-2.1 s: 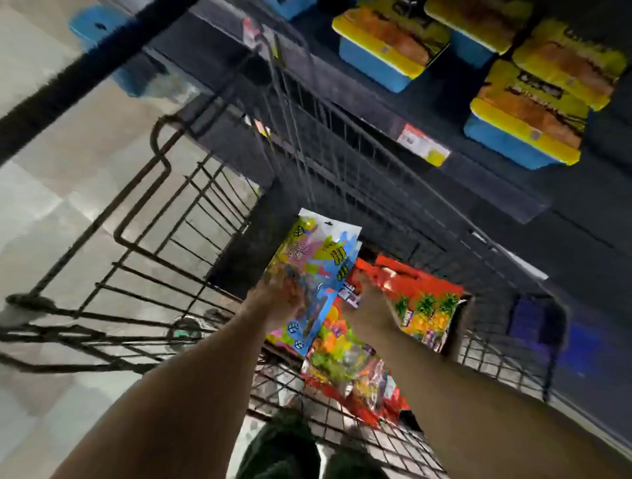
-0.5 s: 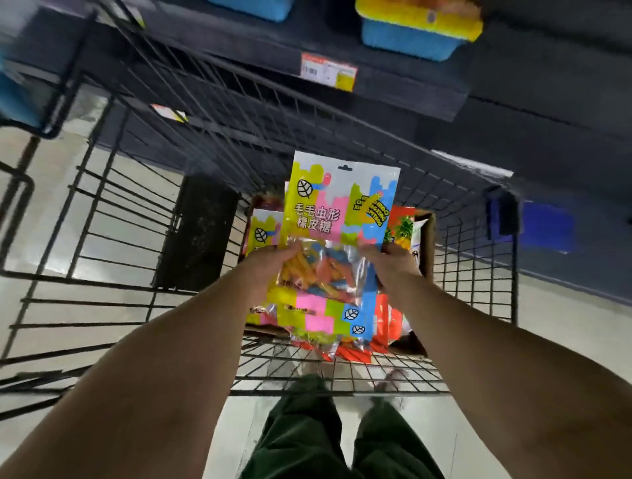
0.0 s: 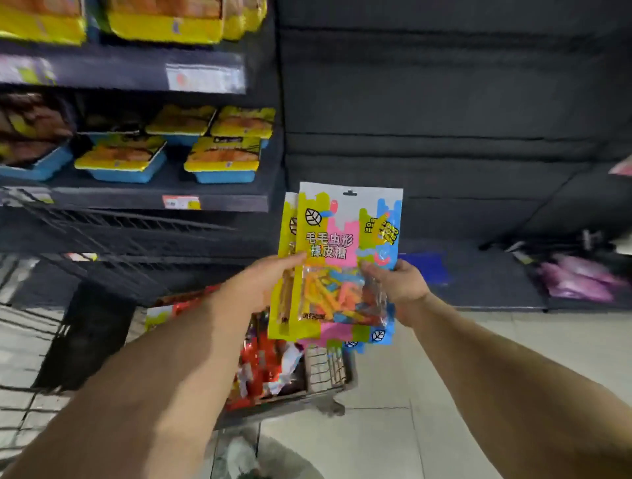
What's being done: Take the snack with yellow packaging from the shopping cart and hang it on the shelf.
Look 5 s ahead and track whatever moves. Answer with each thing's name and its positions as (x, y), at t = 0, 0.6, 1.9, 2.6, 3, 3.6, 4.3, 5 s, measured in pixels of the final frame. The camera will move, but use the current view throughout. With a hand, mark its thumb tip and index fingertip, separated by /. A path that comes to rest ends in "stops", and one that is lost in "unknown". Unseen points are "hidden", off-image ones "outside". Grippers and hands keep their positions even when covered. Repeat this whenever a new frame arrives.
yellow gummy worm bag: (346, 263) outside outside outside outside outside outside outside
yellow gummy worm bag: (284, 272) outside outside outside outside outside outside outside
left hand: (311, 264)/(311, 272) outside outside outside outside outside outside outside
right hand: (356, 268)/(363, 271) outside outside outside outside outside outside outside

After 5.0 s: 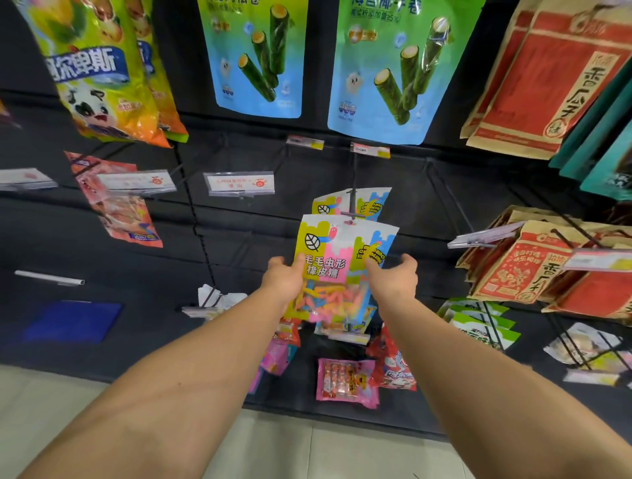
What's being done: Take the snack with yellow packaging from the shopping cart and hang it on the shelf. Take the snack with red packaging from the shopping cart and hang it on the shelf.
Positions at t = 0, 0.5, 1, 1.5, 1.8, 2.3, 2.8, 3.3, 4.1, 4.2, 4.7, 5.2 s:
yellow gummy worm bag: (340, 271) (343, 227) stops
left hand: (300, 252)/(282, 258) (113, 298)/(84, 277) outside outside outside outside outside outside outside outside outside outside
right hand: (368, 257)/(402, 256) (147, 298)/(161, 254) outside outside outside outside outside outside outside outside outside outside

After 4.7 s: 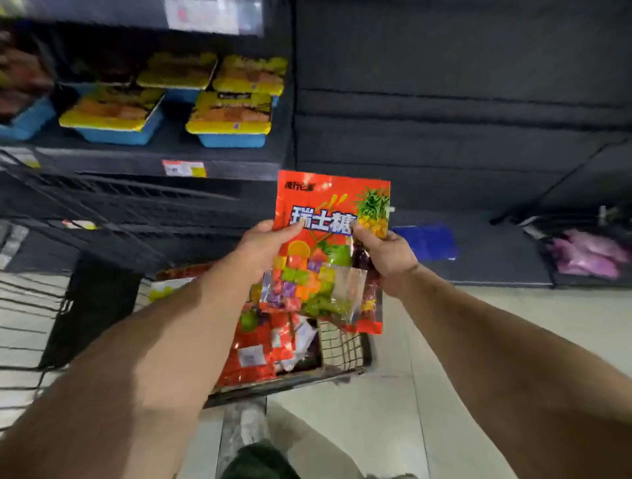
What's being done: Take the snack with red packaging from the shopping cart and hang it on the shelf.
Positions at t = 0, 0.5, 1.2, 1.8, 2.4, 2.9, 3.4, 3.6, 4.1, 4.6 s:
red candy bag with clear window: (324, 249) outside outside outside outside outside outside outside outside outside
red candy bag with clear window: (371, 301) hidden outside outside outside outside outside outside outside outside
left hand: (307, 229)/(302, 231) outside outside outside outside outside outside outside outside outside
right hand: (346, 224)/(348, 236) outside outside outside outside outside outside outside outside outside

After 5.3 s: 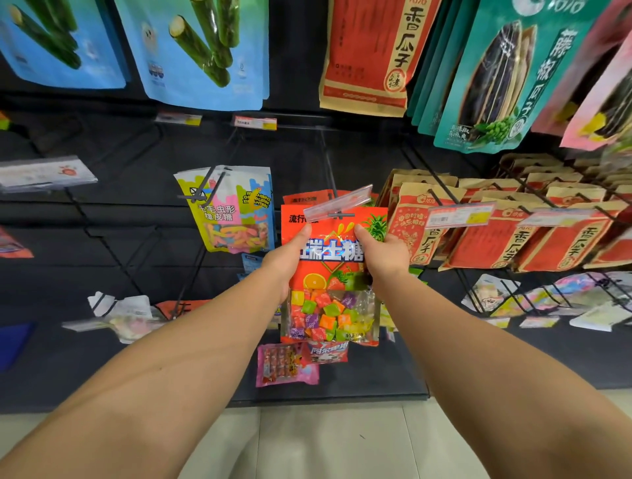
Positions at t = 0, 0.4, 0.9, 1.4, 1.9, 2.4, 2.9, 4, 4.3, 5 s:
red candy bag with clear window: (332, 275) (314, 230) stops
left hand: (314, 226)/(312, 248) (271, 264)/(242, 238) outside outside unknown
right hand: (352, 219)/(368, 234) (309, 261)/(325, 263) outside outside outside unknown

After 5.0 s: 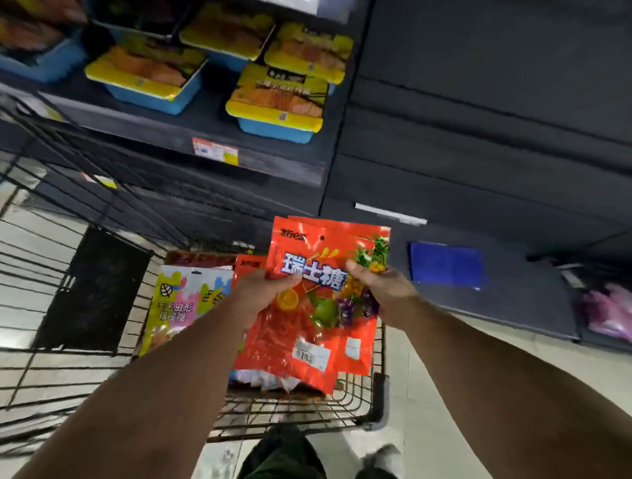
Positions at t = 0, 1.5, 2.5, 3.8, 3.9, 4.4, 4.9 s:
red candy bag with barcode label: (308, 301) outside outside outside outside outside outside
red candy bag with barcode label: (363, 321) outside outside outside outside outside outside
left hand: (307, 276)/(298, 273) outside outside outside outside outside outside
right hand: (342, 267)/(347, 276) outside outside outside outside outside outside

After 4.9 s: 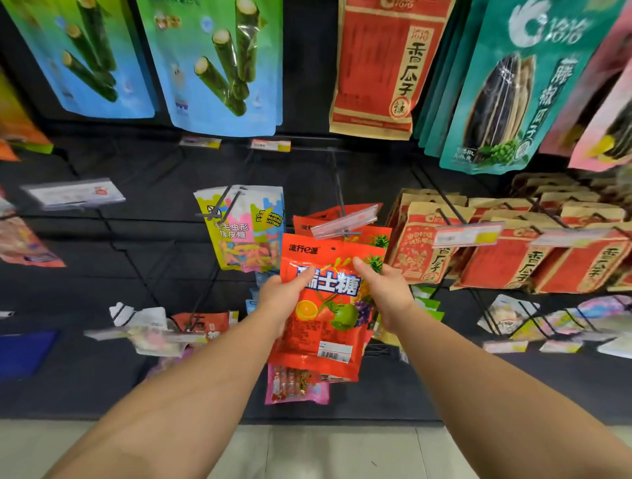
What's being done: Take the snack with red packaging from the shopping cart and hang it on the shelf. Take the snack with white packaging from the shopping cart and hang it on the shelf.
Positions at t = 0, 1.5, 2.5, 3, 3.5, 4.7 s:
red candy bag with barcode label: (326, 306) (340, 257) hidden hidden hidden hidden
left hand: (314, 270)/(311, 278) (307, 273)/(271, 275) outside unknown
right hand: (350, 251)/(354, 264) (342, 287)/(348, 298) outside outside outside outside

